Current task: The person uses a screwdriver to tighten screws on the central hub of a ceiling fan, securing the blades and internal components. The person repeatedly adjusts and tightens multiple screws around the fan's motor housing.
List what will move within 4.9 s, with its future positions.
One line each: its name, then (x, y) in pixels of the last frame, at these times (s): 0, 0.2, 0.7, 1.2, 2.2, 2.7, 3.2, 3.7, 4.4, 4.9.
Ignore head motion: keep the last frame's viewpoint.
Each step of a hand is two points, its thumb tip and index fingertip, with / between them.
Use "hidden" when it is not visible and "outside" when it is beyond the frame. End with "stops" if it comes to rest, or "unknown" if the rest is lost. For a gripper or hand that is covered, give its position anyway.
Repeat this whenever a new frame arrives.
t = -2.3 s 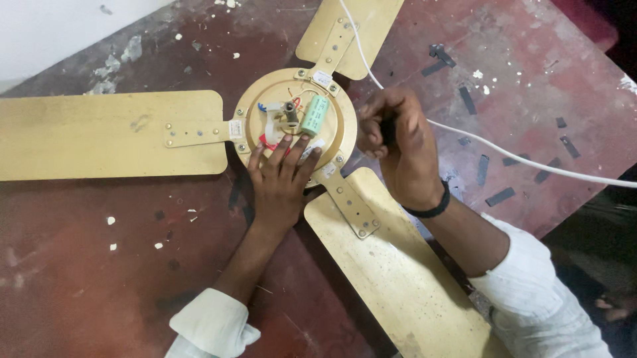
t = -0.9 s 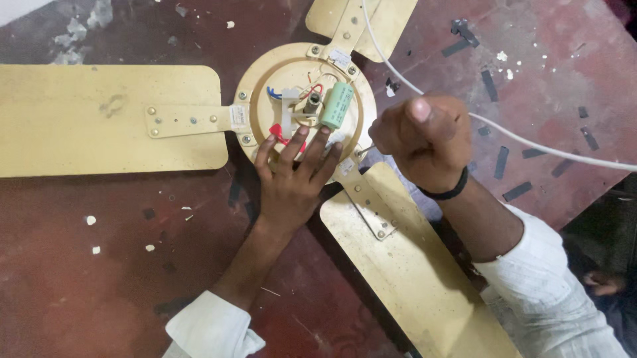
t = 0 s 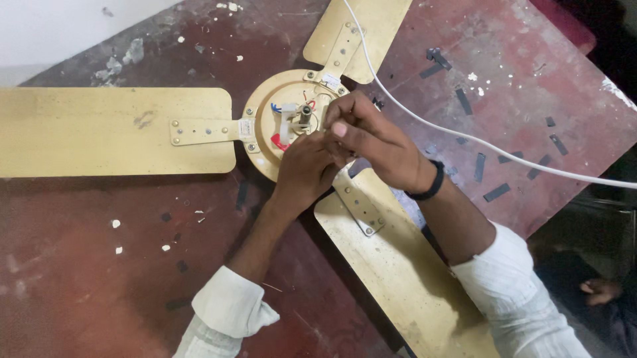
black-handled screwdriver: hidden hidden (348, 151) (351, 149) (357, 145) (357, 142) (358, 140) (359, 146) (360, 152) (364, 144)
left hand: (346, 162)/(350, 157) (344, 163)/(343, 157) (342, 158)/(346, 151) (345, 158)/(346, 151) (344, 156)/(351, 153) (345, 155)/(348, 151) (342, 154)/(349, 149) (344, 154)/(349, 152) (325, 185)/(339, 161) (319, 173)/(341, 157)
right hand: (343, 128)/(336, 129) (361, 134)/(341, 145) (362, 111)/(362, 152) (355, 111)/(350, 144) (393, 109)/(394, 163) (358, 106)/(387, 139) (384, 111)/(403, 144) (372, 133)/(406, 145) (373, 134)/(390, 138) (370, 140)/(382, 140)

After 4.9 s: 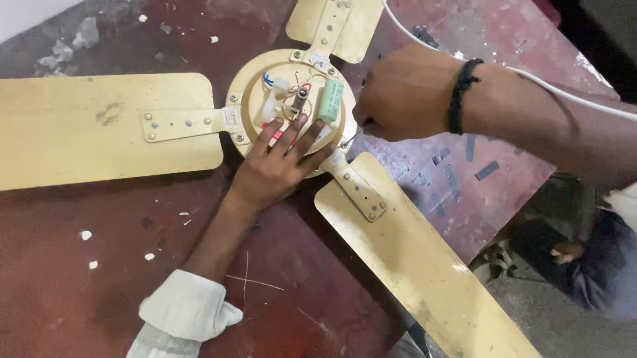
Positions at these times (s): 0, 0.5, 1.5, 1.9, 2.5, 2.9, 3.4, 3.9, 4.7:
black-handled screwdriver: (362, 126) (365, 140) (344, 135) (353, 136) (377, 159) (378, 120) (370, 198) (318, 197) (330, 196)
left hand: (311, 161)/(334, 142) (313, 160)/(334, 141) (312, 176)/(330, 143) (311, 178)/(332, 142) (318, 175)/(330, 140) (315, 176)/(329, 141) (311, 175)/(329, 144) (317, 216)/(314, 193) (324, 219)/(322, 199)
right hand: (369, 122)/(380, 121) (391, 148)/(394, 137) (343, 149)/(352, 138) (353, 154)/(348, 129) (387, 166)/(382, 158) (387, 125)/(378, 121) (377, 182)/(365, 183) (353, 192)/(340, 181) (423, 187)/(410, 182)

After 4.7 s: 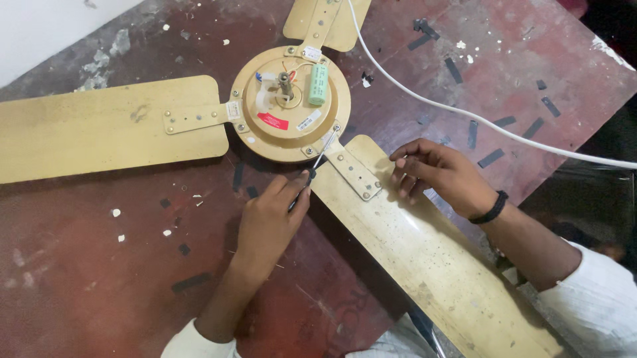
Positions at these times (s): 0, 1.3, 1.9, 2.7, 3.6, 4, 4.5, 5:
black-handled screwdriver: (313, 171) (322, 169) (332, 173) (378, 154) (383, 120) (375, 152) (376, 149) (384, 118)
left hand: (307, 191)/(306, 174) (277, 151)/(265, 121) (305, 115)/(277, 64) stops
right hand: (405, 163)/(395, 161) (300, 216)/(321, 172) (332, 220)/(333, 182) (405, 184)/(385, 158) (413, 133)/(396, 115) (387, 160)/(379, 149) (388, 160)/(378, 144) (398, 123)/(383, 113)

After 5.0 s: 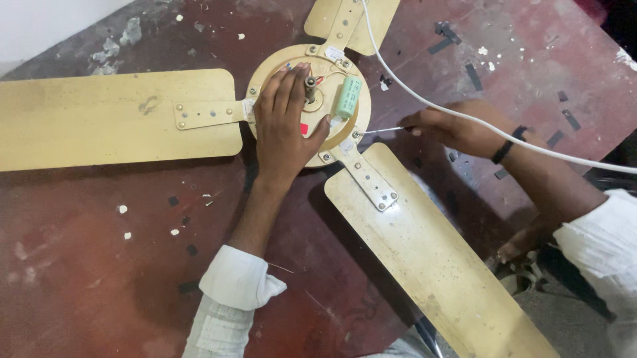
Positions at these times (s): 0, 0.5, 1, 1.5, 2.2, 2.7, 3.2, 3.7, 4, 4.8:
black-handled screwdriver: (406, 128) (385, 85) (409, 110) (366, 136) (394, 116) (374, 143) (364, 143) (368, 141) (367, 143) (372, 150)
left hand: (325, 120)/(303, 68) (327, 121)/(303, 67) (326, 119)/(303, 66) (325, 119)/(301, 69) (302, 134)/(292, 111) (315, 153)/(321, 142) (314, 153)/(319, 142) (318, 155)/(321, 142) (317, 155)/(319, 144) (319, 160)/(325, 150)
right hand: (421, 135)/(406, 123) (408, 70)/(380, 76) (400, 125)/(401, 103) (362, 140)/(364, 126) (392, 122)/(392, 98) (357, 154)/(363, 130) (357, 149)/(350, 125) (357, 149)/(357, 128) (355, 148)/(360, 132) (356, 148)/(361, 133)

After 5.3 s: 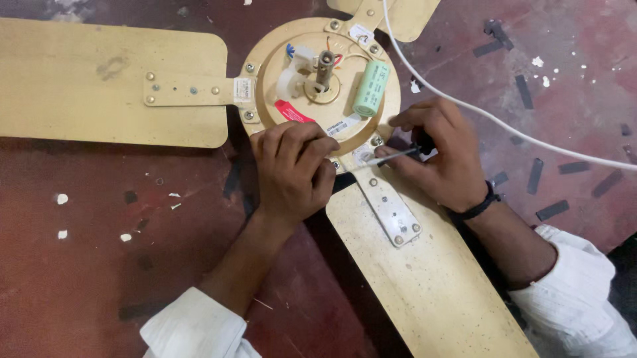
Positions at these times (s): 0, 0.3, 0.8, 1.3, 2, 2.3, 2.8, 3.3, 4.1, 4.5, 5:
black-handled screwdriver: (408, 151) (396, 142) (396, 148) (402, 153) (399, 152) (398, 155) (397, 154) (398, 152) (394, 152) (396, 150) (400, 150)
small silver screw: (376, 141) (378, 135) (374, 136) (373, 132) (374, 135) (371, 134) (369, 134) (371, 133) (364, 136) (372, 133) (370, 136)
left hand: (324, 154)/(333, 144) (325, 153)/(333, 141) (326, 151)/(329, 144) (325, 150)/(329, 145) (324, 147)/(329, 142) (313, 142)/(314, 113) (293, 143)/(293, 107) (299, 139)/(294, 103) stops
right hand: (385, 152)/(397, 123) (376, 146)/(394, 131) (367, 147)/(386, 132) (375, 148)/(383, 120) (370, 150)/(391, 130) (370, 144)/(373, 126) (370, 143)/(376, 128) (371, 144)/(383, 132) (367, 143)/(378, 129) (365, 143)/(386, 128) (365, 149)/(389, 129)

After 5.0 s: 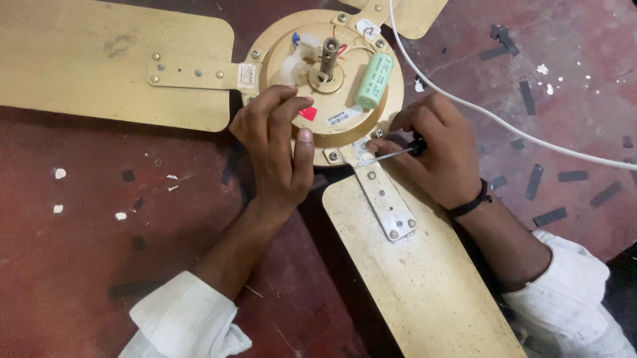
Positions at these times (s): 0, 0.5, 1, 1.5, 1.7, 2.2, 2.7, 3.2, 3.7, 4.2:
black-handled screwdriver: (406, 150) (410, 156) (415, 161) (410, 157) (420, 162) (418, 165) (410, 159) (418, 150) (417, 152) (416, 157)
small silver screw: (377, 133) (378, 131) (379, 135) (390, 130) (392, 132) (391, 131) stops
left hand: (305, 129)/(306, 98) (310, 126)/(307, 97) (306, 133)/(308, 100) (311, 137)/(314, 104) (308, 138)/(313, 106) (303, 139)/(311, 106) (305, 134)/(314, 116) (307, 133)/(316, 123) stops
right hand: (371, 148)/(397, 129) (377, 144)/(387, 113) (397, 147)/(392, 119) (388, 140)/(398, 123) (397, 147)/(393, 123) (401, 148)/(390, 122) (383, 144)/(391, 128) (378, 145)/(399, 131) (380, 148)/(400, 120) (387, 142)/(391, 121)

